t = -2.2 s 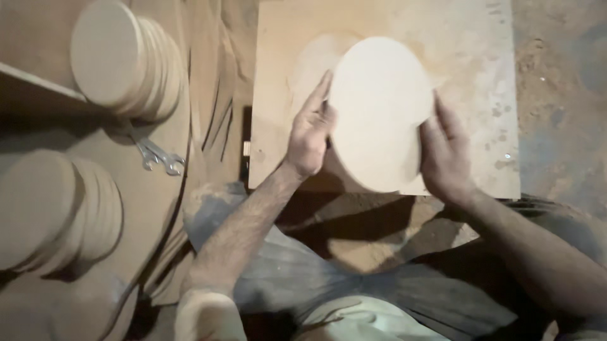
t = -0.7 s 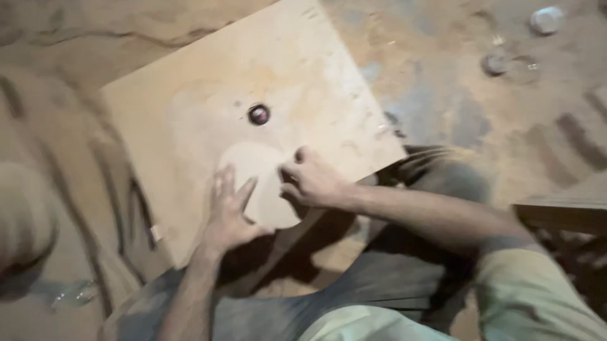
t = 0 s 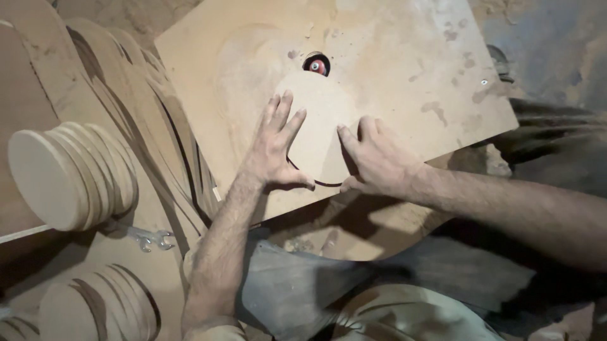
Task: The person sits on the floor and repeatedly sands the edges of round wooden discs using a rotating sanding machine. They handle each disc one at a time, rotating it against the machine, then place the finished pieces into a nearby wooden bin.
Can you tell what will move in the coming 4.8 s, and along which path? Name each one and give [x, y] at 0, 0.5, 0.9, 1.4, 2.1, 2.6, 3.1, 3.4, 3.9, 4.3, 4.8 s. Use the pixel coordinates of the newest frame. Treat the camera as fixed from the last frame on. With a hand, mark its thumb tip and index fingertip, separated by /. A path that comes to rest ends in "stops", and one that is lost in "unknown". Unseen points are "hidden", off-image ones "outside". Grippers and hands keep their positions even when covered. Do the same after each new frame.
oval wooden disc: [318, 128] [316, 129] [309, 127] [303, 119] [300, 113] [290, 114] [287, 106] [284, 110] [281, 114] [285, 112] [286, 121]
left hand: [317, 185]/[300, 111] [321, 185]/[302, 111] [328, 181]/[292, 112] [326, 169]/[285, 109] [317, 147]/[282, 101] [315, 141]/[257, 111] [303, 137]/[260, 109] [300, 133]/[258, 115] [282, 153]/[268, 96] [292, 158]/[267, 116] [317, 159]/[272, 126]
right hand: [345, 192]/[344, 126] [347, 190]/[345, 127] [354, 176]/[338, 118] [350, 162]/[327, 106] [286, 126]/[278, 98] [275, 126]/[262, 109] [263, 111]/[260, 80] [267, 112]/[258, 89] [257, 98]/[249, 75] [255, 103]/[248, 80] [255, 107]/[247, 85]

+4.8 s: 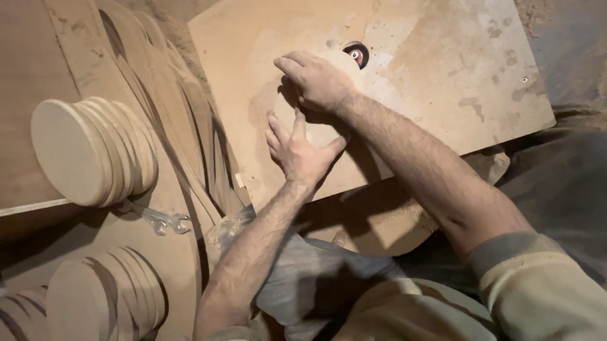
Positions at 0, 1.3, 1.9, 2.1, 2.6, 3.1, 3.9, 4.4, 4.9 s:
oval wooden disc: [316, 102] [326, 100] [332, 102] [332, 99] [328, 99] [325, 94] [323, 86] [320, 84] [311, 91]
left hand: [344, 142]/[300, 107] [338, 153]/[325, 92] [354, 149]/[322, 94] [358, 140]/[321, 93] [341, 130]/[316, 108] [337, 158]/[320, 89] [347, 119]/[317, 95] [342, 112]/[297, 83] [307, 133]/[287, 64]
right hand: [286, 86]/[280, 63] [295, 77]/[282, 54] [305, 71]/[297, 51] [302, 70]/[297, 58] [305, 58]/[301, 48] [295, 68]/[291, 57] [281, 55]/[277, 52] [294, 56]/[292, 49] [287, 57]/[285, 50]

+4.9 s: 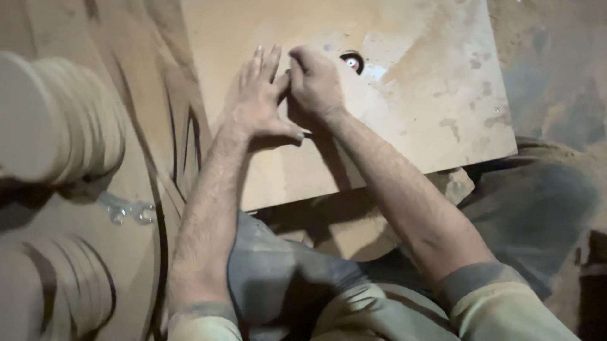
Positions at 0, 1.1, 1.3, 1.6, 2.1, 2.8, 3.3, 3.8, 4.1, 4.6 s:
oval wooden disc: [311, 97] [311, 93] [311, 94] [309, 95] [318, 100] [322, 94] [322, 95] [326, 106] [326, 98] [319, 88]
left hand: [300, 137]/[288, 66] [319, 142]/[284, 104] [326, 137]/[291, 108] [323, 136]/[290, 106] [322, 141]/[295, 105] [343, 141]/[316, 104] [326, 124]/[313, 106] [323, 167]/[310, 119] [319, 162]/[322, 95] [341, 149]/[317, 93]
right hand: [293, 59]/[291, 52] [281, 63]/[281, 61] [280, 62]/[281, 60] [279, 54]/[280, 53] [295, 55]/[296, 59] [286, 64]/[287, 68] [289, 54]/[291, 61] [303, 67]/[302, 69] [294, 68]/[295, 71] [277, 51]/[280, 56]

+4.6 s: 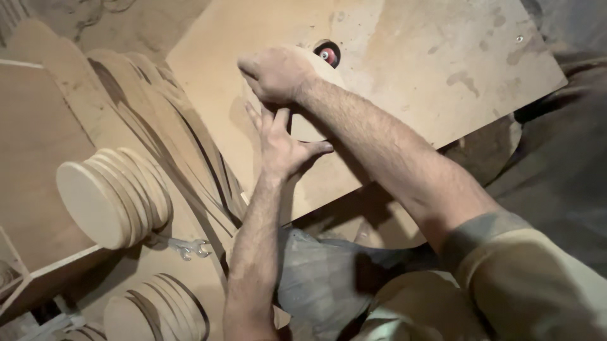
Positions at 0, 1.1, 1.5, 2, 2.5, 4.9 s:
oval wooden disc: [299, 95] [277, 90] [281, 93] [287, 93] [291, 101] [281, 103]
left hand: [337, 149]/[298, 100] [297, 120]/[275, 104] [313, 136]/[290, 113] [291, 143]/[261, 90] [321, 137]/[277, 114] [303, 143]/[273, 114]

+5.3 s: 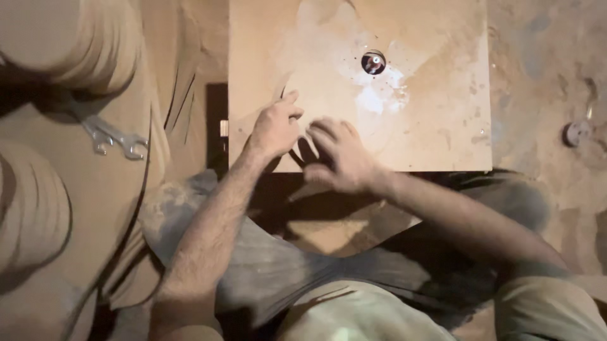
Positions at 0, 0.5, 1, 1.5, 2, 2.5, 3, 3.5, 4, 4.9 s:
oval wooden disc: [329, 112] [333, 123] [333, 123] [359, 120] [348, 131] [352, 166] [333, 152] [319, 151] [323, 103] [39, 25]
left hand: [293, 121]/[302, 113] [297, 106]/[285, 94] [274, 86]/[277, 86] [279, 93]/[311, 94] [298, 90]/[318, 106] [327, 117]/[341, 107] [306, 104]/[312, 107] [297, 96]/[303, 101] [291, 130]/[287, 107] [48, 59]/outside
right hand: [310, 174]/[311, 133] [335, 168]/[338, 129] [363, 149]/[362, 117] [421, 125]/[408, 109] [400, 137]/[379, 130] [389, 130]/[360, 142] [381, 132]/[376, 149] [362, 177]/[344, 131] [361, 139]/[356, 90] [346, 154]/[334, 142]

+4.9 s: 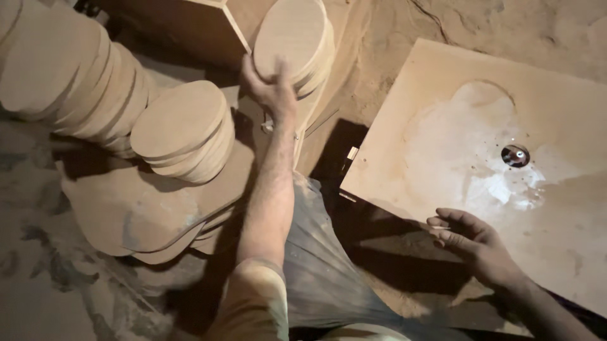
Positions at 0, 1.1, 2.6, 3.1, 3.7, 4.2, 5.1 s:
oval wooden disc: [289, 40] [285, 25] stops
oval wooden disc: [178, 118] [178, 118] [414, 182] [478, 188] [503, 200] [477, 208] [431, 171]
left hand: [281, 60]/[246, 54] [224, 134]/[171, 114] [412, 150]/[431, 168] [450, 158]/[450, 129] [488, 226]/[485, 148] [469, 193]/[467, 151] [421, 151]/[425, 142]
right hand: [446, 232]/[437, 216] [421, 252]/[415, 230] [417, 257]/[452, 208] [515, 197]/[544, 168] [526, 211]/[503, 197] [490, 212]/[464, 207] [443, 238]/[499, 187]

